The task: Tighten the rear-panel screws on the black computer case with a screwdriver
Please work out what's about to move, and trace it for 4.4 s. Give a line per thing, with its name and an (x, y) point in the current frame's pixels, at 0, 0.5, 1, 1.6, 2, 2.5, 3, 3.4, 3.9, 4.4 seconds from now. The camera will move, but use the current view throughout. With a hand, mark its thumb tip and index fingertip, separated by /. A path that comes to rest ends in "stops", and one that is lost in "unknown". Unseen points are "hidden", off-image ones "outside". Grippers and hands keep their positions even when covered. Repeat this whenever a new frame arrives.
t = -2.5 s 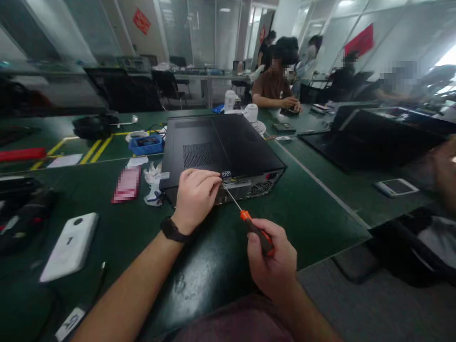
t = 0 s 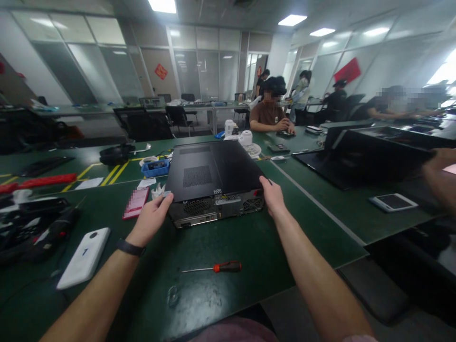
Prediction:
black computer case: (216, 178) (234, 189) (283, 179) (294, 168) (294, 168) (292, 168) (296, 169) (291, 170) (278, 182) (234, 181)
right hand: (261, 176)/(256, 179) (293, 196)/(287, 195) unknown

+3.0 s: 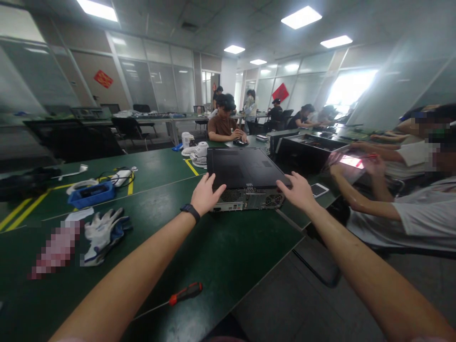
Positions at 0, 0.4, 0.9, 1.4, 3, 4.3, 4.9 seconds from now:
black computer case: (244, 174) (241, 175) (229, 188) (188, 194) (170, 193) stops
left hand: (224, 186)/(215, 175) (211, 184)/(209, 183) (186, 203)/(186, 196) (135, 233)/(131, 222) (111, 234)/(105, 226) (98, 236)/(93, 231) (102, 237)/(97, 233)
right hand: (276, 182)/(282, 177) (280, 183)/(284, 182) (270, 203)/(277, 197) (233, 201)/(240, 192) (218, 194)/(222, 191) (214, 197)/(219, 192) (216, 194)/(220, 190)

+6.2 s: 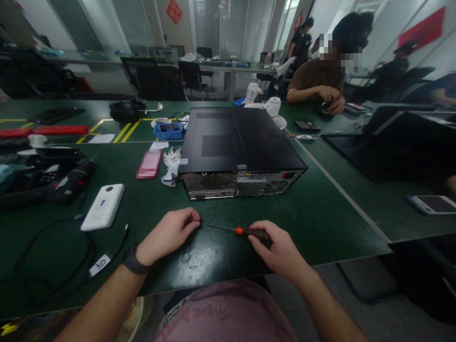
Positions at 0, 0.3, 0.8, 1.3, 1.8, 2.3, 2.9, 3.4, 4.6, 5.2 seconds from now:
orange and black screwdriver: (240, 231) (275, 209) (289, 199) (280, 194) (279, 195) (280, 197) (275, 200) (270, 202) stops
small metal screw: hidden (231, 194) (236, 176) (234, 174) (235, 176) (235, 177) (236, 177) (237, 178) (239, 175) (240, 175)
left hand: (199, 222)/(198, 224) (227, 194)/(224, 194) (235, 178)/(234, 170) (233, 178)/(232, 171) (233, 178)/(233, 174) (232, 178)/(233, 175) (232, 178)/(233, 177) (232, 177)/(236, 177) (234, 176)/(238, 175) (235, 174)/(238, 175)
right hand: (253, 235)/(250, 230) (294, 208)/(294, 204) (315, 204)/(316, 204) (304, 200)/(304, 200) (300, 202)/(302, 200) (301, 200)/(303, 202) (292, 208)/(298, 207) (281, 219)/(290, 210) (279, 222)/(290, 215) (278, 224)/(290, 215)

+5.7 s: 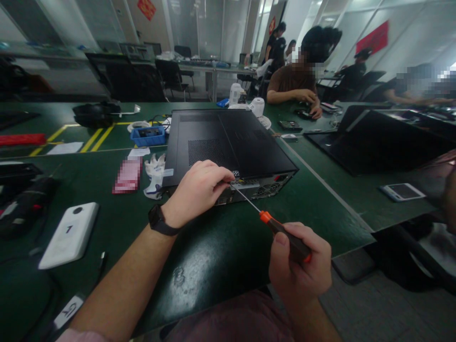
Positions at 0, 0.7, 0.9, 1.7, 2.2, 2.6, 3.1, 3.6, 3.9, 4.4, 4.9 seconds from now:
orange and black screwdriver: (266, 218) (262, 218) (261, 218) (255, 223) (252, 225) (254, 222) stops
left hand: (227, 183)/(230, 181) (226, 183)/(230, 176) (226, 183)/(229, 176) (225, 183)/(229, 176) (212, 171)/(206, 166) (204, 165)/(196, 160) (204, 167)/(197, 158) (207, 169)/(198, 158) stops
right hand: (276, 234)/(288, 227) (272, 236)/(281, 229) (270, 236)/(279, 231) (262, 246)/(266, 238) (257, 253)/(257, 244) (260, 241)/(263, 234) (270, 242)/(268, 229) (268, 246)/(268, 231) (267, 243)/(267, 228) (267, 246)/(267, 232) (267, 241)/(267, 228)

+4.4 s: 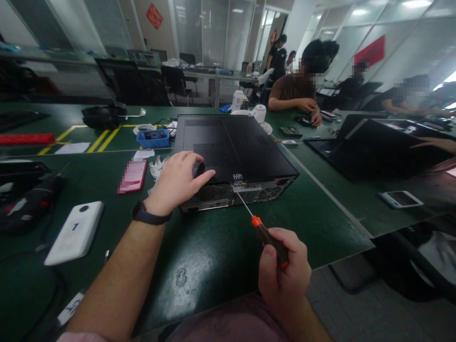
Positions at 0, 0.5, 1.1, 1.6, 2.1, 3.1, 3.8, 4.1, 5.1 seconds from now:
right hand: (270, 246)/(269, 232) (269, 241)/(269, 229) (269, 241)/(269, 228) (269, 241)/(268, 228) (267, 239)/(266, 228) (269, 237)/(267, 227) (267, 237)/(265, 229) stops

